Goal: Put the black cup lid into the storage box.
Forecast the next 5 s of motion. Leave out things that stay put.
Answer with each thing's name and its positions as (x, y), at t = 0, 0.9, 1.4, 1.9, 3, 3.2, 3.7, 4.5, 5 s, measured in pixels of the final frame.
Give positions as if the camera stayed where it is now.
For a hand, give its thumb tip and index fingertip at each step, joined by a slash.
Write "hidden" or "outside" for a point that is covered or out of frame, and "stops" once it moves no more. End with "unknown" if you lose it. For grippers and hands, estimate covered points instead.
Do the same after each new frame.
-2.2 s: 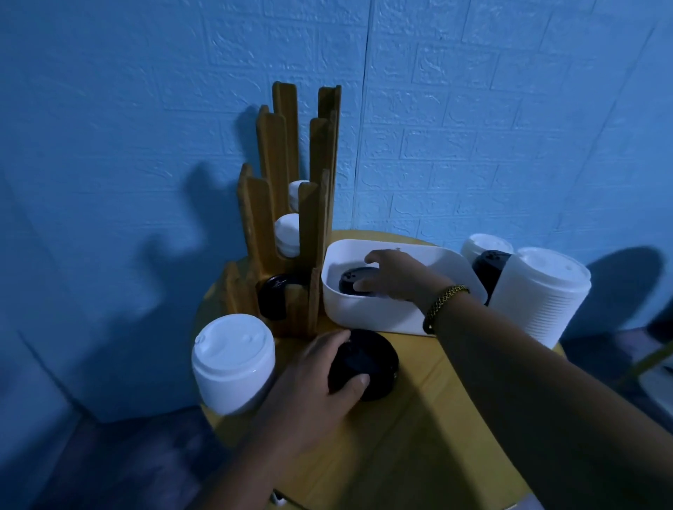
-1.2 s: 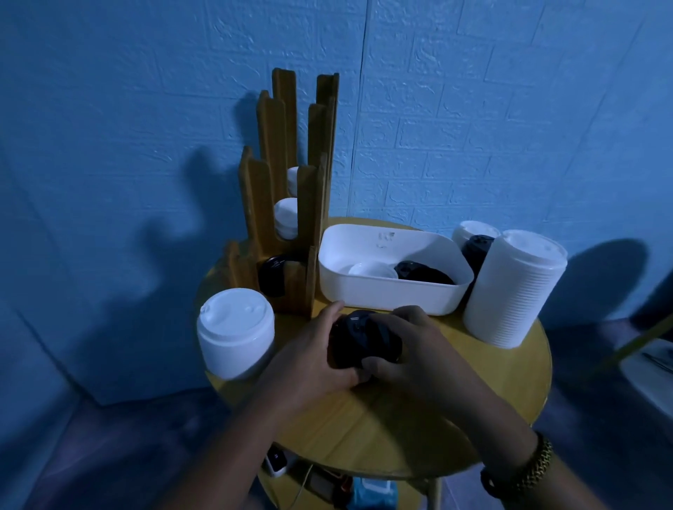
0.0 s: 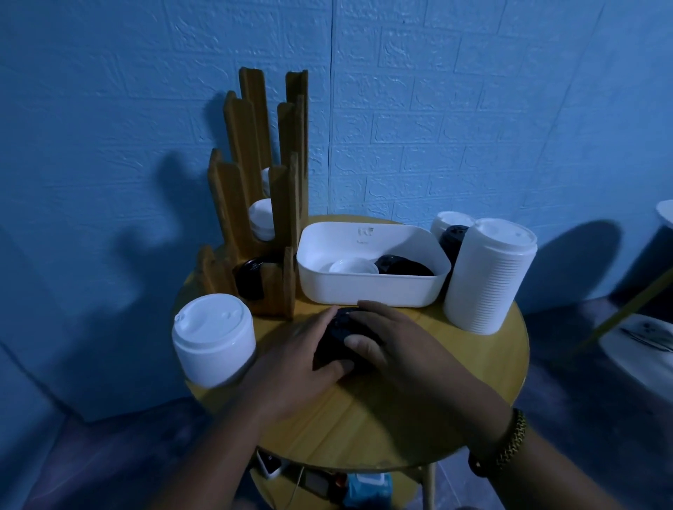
black cup lid: (410, 268) (392, 255) (381, 247) (401, 324) (408, 376) (406, 398) (408, 367) (415, 359) (374, 332)
left hand: (352, 356)/(338, 294) (345, 343)/(328, 295) (346, 344)/(328, 294) (345, 344)/(328, 295) (345, 345)/(328, 297) (345, 345)/(329, 297) (345, 346)/(330, 299) (346, 348)/(331, 300) (352, 368)/(328, 297)
right hand: (348, 337)/(346, 308) (387, 263)/(371, 250) (397, 245)/(396, 237) (434, 383)/(421, 344) (430, 349)/(437, 378) (423, 395)/(413, 344) (430, 348)/(427, 329) (408, 383)/(423, 309) (366, 356)/(386, 300)

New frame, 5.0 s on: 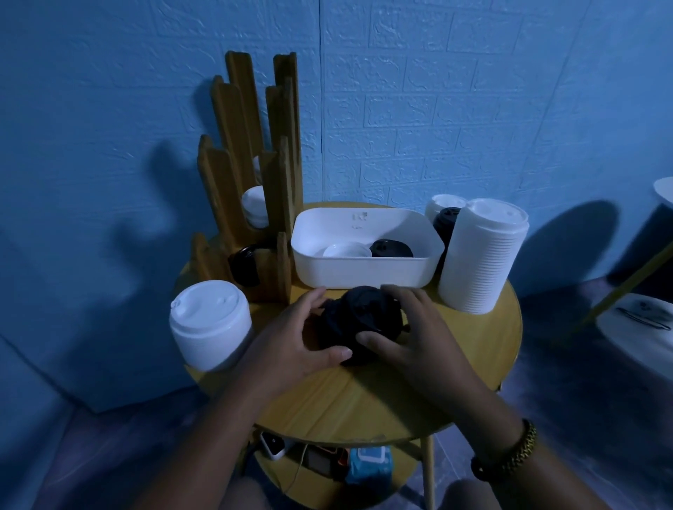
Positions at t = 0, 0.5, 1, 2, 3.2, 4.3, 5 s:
black cup lid: (369, 313) (352, 317) (346, 315) (349, 317) (335, 301) (335, 301) hidden
black cup lid: (391, 249) (391, 249) (391, 249) (391, 249) (391, 249) (379, 247) (358, 300)
short stack of black lids: (343, 332) (332, 331) (331, 328) (339, 329) (336, 317) (335, 310) (333, 322)
left hand: (349, 349)/(324, 281) (349, 351)/(324, 280) (346, 348)/(326, 284) (351, 349)/(339, 287) (339, 327)/(324, 277) (334, 317)/(313, 275) (341, 328)/(329, 282)
right hand: (362, 336)/(380, 282) (344, 332)/(350, 293) (340, 327)/(344, 289) (339, 337)/(345, 289) (348, 288)/(343, 273) (378, 249)/(395, 252) (347, 319)/(350, 266)

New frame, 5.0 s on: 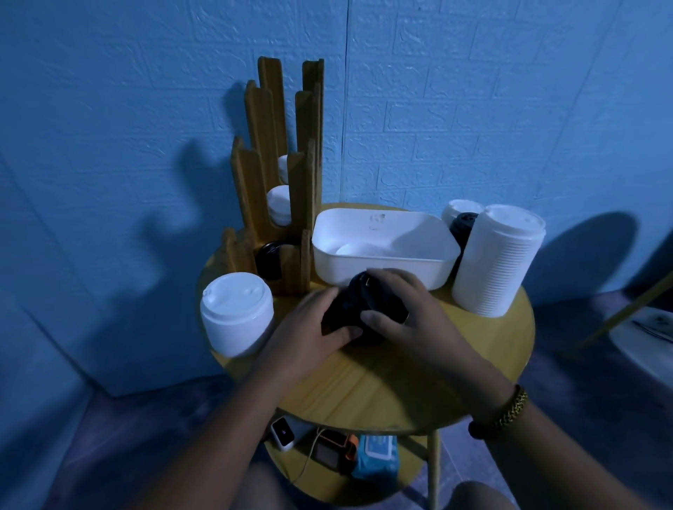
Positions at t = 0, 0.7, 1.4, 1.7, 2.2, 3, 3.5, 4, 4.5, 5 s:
black cup lid: (376, 297) (364, 306) (366, 307) (366, 307) (369, 307) (366, 309) (361, 309) (356, 307) (358, 301) (354, 298)
left hand: (358, 324)/(348, 279) (360, 337)/(339, 275) (361, 340)/(337, 273) (362, 342)/(338, 275) (364, 340)/(349, 279) (368, 341)/(352, 282) (370, 334)/(355, 285) (368, 334)/(346, 276) (366, 337)/(341, 274) (362, 330)/(333, 269)
right hand: (365, 314)/(370, 265) (363, 325)/(357, 289) (363, 326)/(351, 290) (366, 329)/(347, 296) (367, 328)/(368, 276) (366, 325)/(370, 281) (377, 307)/(370, 281) (368, 310)/(362, 281) (352, 317)/(357, 277) (384, 236)/(378, 240)

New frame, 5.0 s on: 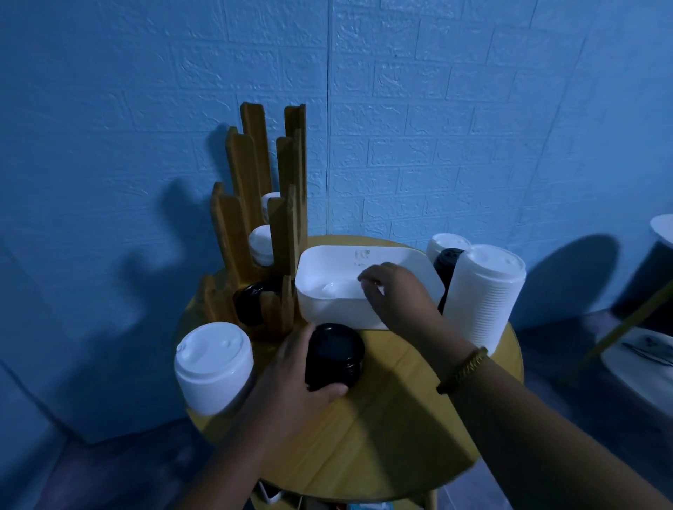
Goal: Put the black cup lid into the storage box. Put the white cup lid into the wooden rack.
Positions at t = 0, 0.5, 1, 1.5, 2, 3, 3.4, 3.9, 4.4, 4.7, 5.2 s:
short stack of black lids: (335, 356) (336, 358) (337, 360) (320, 369) (317, 373) (324, 345) (326, 335) stops
white cup lid: (345, 289) (343, 287) (354, 249) (356, 349) (365, 371) (312, 355) (370, 371) (380, 374) (371, 374) (359, 366) (354, 367)
short stack of white lids: (214, 367) (214, 367) (214, 367) (214, 367) (214, 367) (243, 384) (348, 408) (373, 392) (366, 389) (357, 386) (354, 388)
left hand: (347, 380)/(316, 315) (347, 383)/(319, 315) (351, 385)/(322, 315) (361, 388)/(322, 308) (359, 411)/(344, 334) (254, 424)/(217, 361) (374, 438)/(321, 362) (378, 391)/(338, 344) (377, 409)/(332, 340) (375, 420)/(321, 337) (368, 411)/(340, 342)
right hand: (367, 278)/(362, 281) (357, 285)/(369, 288) (365, 269)/(369, 267) (392, 337)/(392, 355) (382, 412)/(379, 331) (298, 390)/(330, 303) (345, 396)/(386, 316) (361, 391)/(394, 326) (353, 406)/(376, 328) (406, 319)/(397, 307) (384, 319)/(378, 290)

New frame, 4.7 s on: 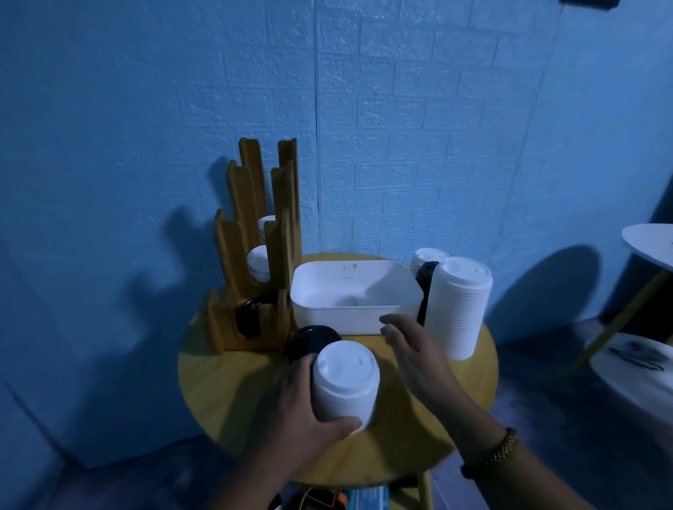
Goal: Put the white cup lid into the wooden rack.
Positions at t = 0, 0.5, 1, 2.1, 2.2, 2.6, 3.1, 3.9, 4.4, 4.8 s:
white cup lid: (346, 366) (342, 365) (339, 359) (349, 321) (349, 321) (354, 336) (358, 351) (357, 236) (307, 110) (267, 104)
short stack of white lids: (346, 386) (342, 385) (339, 377) (348, 336) (348, 336) (353, 353) (358, 368) (356, 246) (306, 120) (268, 115)
white plastic storage box: (355, 297) (355, 295) (353, 281) (354, 259) stops
left hand: (362, 415)/(314, 343) (354, 403)/(330, 346) (348, 396)/(330, 337) (360, 351)/(329, 307) (360, 351)/(331, 307) (362, 364)/(332, 314) (371, 381)/(333, 322) (340, 227)/(342, 211) (292, 96)/(298, 105) (255, 106)/(260, 93)
right hand: (388, 324)/(380, 314) (371, 327)/(365, 300) (366, 310)/(364, 283) (371, 279)/(362, 277) (371, 287)/(362, 287) (365, 326)/(361, 337) (373, 339)/(366, 336) (380, 236)/(364, 226) (328, 112)/(313, 116) (285, 102)/(277, 120)

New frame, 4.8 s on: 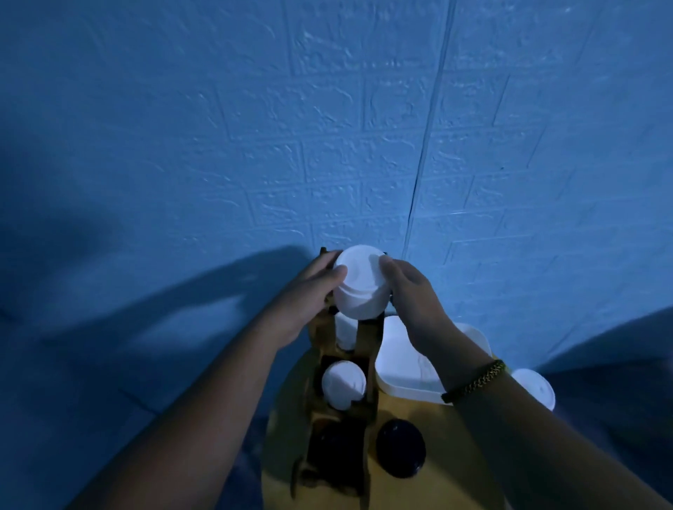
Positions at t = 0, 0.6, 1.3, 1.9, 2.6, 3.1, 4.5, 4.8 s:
white cup lid: (362, 269) (350, 276) (347, 292) (351, 307) (354, 310) (354, 310) hidden hidden
short stack of white lids: (362, 283) (350, 284) (348, 300) (350, 314) stops
tall stack of white lids: (568, 497) (568, 497) hidden hidden hidden hidden (554, 508) (553, 506)
left hand: (345, 265)/(354, 255) (332, 275)/(333, 272) (333, 288)/(336, 296) (332, 302)/(336, 304) (325, 295)/(330, 298) (315, 297)/(313, 281) (554, 466)/(523, 471) (560, 456)/(525, 475)
right hand: (384, 255)/(371, 268) (369, 270)/(376, 286) (364, 292)/(365, 301) (361, 306)/(363, 314) (379, 299)/(369, 311) (399, 317)/(390, 325) (616, 506)/(586, 489) (608, 503)/(582, 485)

